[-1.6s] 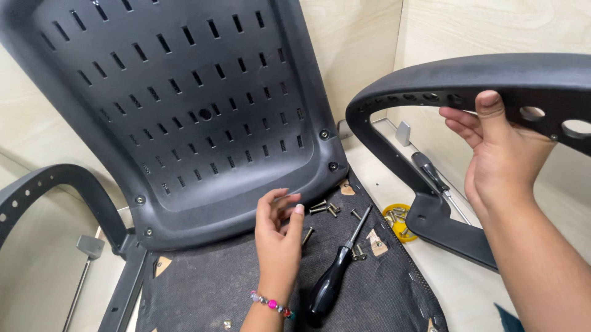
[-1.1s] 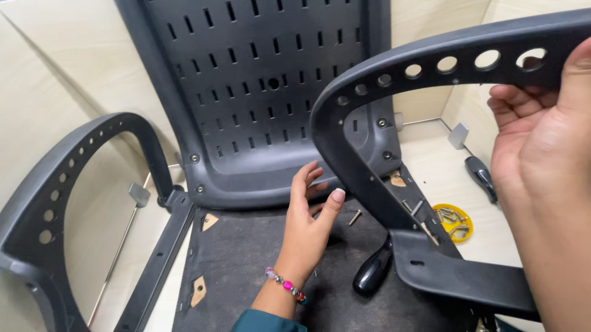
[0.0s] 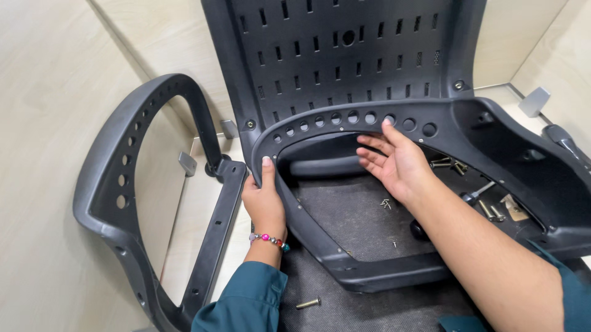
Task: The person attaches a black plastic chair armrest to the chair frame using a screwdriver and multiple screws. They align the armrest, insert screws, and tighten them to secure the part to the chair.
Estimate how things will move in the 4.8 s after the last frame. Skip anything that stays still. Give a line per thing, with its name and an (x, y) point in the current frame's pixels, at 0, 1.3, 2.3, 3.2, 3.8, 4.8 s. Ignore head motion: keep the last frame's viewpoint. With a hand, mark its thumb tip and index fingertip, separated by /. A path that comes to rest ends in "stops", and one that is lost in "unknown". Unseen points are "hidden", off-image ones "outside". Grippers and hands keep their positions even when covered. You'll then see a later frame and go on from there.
black plastic armrest with round holes: (416, 120) (414, 125) (410, 128) (410, 128) (410, 128) (405, 130)
large black-handled screwdriver: (462, 203) (445, 182) (527, 168) outside outside outside
left hand: (265, 159)/(275, 169) (309, 167)/(290, 149) (476, 190)/(460, 183) (502, 192)/(481, 187) (529, 209)/(507, 206) (509, 179)/(521, 204)
right hand: (386, 122)/(370, 134) (448, 198)/(442, 167) (502, 192)/(520, 166) outside outside outside

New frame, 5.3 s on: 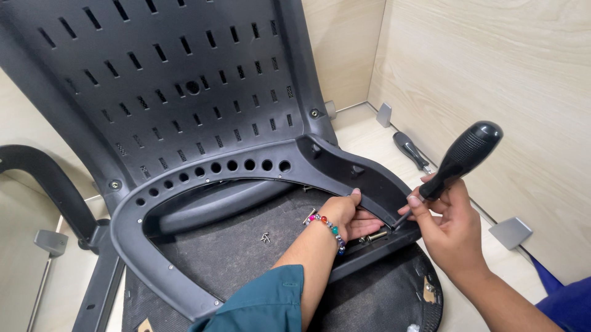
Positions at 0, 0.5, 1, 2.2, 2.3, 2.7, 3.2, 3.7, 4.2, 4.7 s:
large black-handled screwdriver: (448, 172) (460, 184) (481, 169) (466, 203) (470, 205) (480, 196) (479, 195) (477, 188) (476, 182) (453, 178)
left hand: (356, 189)/(373, 207) (355, 190)/(371, 205) (356, 192)/(374, 207) (355, 190)/(371, 204) (356, 190)/(371, 204) (357, 190)/(373, 204) (357, 190)/(373, 205) (360, 194)/(374, 208) (406, 203)/(405, 191) (416, 222)/(413, 212)
right hand: (413, 199)/(425, 180) (422, 208)/(440, 185) (443, 183)/(463, 168) (434, 203)/(449, 195) (447, 203)/(453, 196) (441, 203)/(450, 195) (424, 208)/(459, 213) (435, 221)/(444, 204) (445, 220)/(427, 209) (430, 214)/(415, 201)

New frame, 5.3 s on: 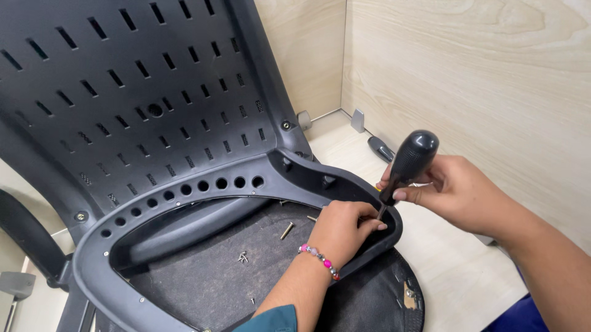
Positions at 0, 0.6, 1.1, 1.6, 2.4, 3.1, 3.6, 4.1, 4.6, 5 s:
left hand: (384, 226)/(376, 221) (384, 228)/(376, 223) (384, 227)/(375, 224) (386, 219)/(383, 212) (387, 220)/(382, 212) (395, 217)/(385, 216) (393, 221)/(389, 215) (394, 220)/(388, 211) (390, 215)/(387, 209) (394, 220)/(385, 214)
right hand: (402, 197)/(391, 183) (396, 189)/(395, 174) (398, 195)/(410, 165) (402, 189)/(388, 176) (400, 199)/(387, 181) (392, 199)/(389, 181) (394, 202)/(393, 184) (391, 197)/(398, 175) (388, 198)/(393, 178) (387, 198)/(389, 179)

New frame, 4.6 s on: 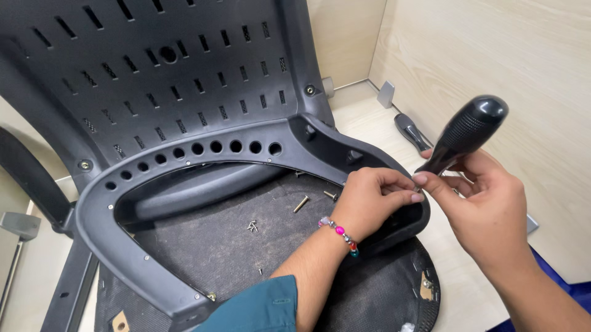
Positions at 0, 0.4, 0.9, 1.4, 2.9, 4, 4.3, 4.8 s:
large black-handled screwdriver: (453, 144) (445, 143) (465, 161) (482, 171) (479, 168) (508, 190) (496, 166) (494, 163)
left hand: (417, 195)/(414, 189) (421, 201)/(410, 194) (366, 174)/(362, 164) (367, 170)/(367, 163) (428, 211)/(424, 196) (431, 218)/(426, 205) (431, 205)/(436, 190) (430, 214)/(426, 198)
right hand: (421, 176)/(429, 154) (421, 175)/(425, 155) (446, 185)/(451, 158) (444, 182)/(447, 167) (446, 189)/(460, 161) (459, 200)/(490, 178) (464, 189)/(477, 155) (461, 185)/(477, 149)

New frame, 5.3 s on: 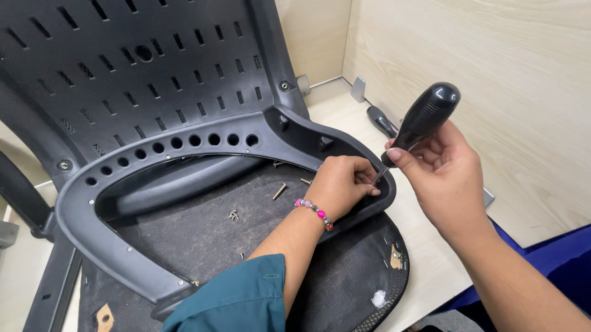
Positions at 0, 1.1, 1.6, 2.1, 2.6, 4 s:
large black-handled screwdriver: (416, 129) (423, 138) (429, 135) (422, 141) (479, 113) (478, 139)
right hand: (395, 152)/(406, 128) (393, 156)/(401, 142) (400, 152)/(408, 135) (403, 164)/(411, 137) (460, 119)/(477, 104) (461, 142)/(477, 125)

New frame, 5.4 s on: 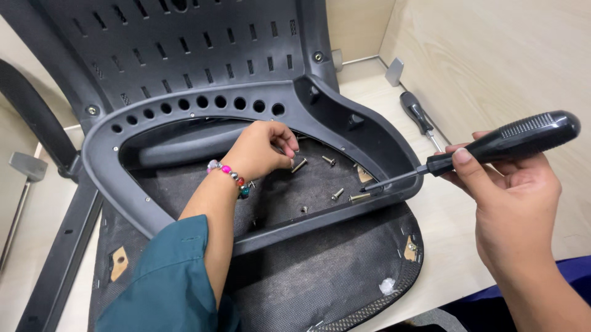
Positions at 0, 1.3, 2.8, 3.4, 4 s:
large black-handled screwdriver: (476, 152) (417, 161) (466, 132) (433, 94) (407, 95)
small silver screw: (295, 152) (249, 179) stops
left hand: (288, 163)/(291, 151) (255, 224)/(244, 205) (242, 163)/(244, 168) (319, 137)/(328, 139) (315, 129)/(333, 142)
right hand: (462, 150)/(478, 139) (406, 160)/(420, 146) (455, 126)/(474, 119) (404, 104)/(431, 77) (378, 111)/(401, 80)

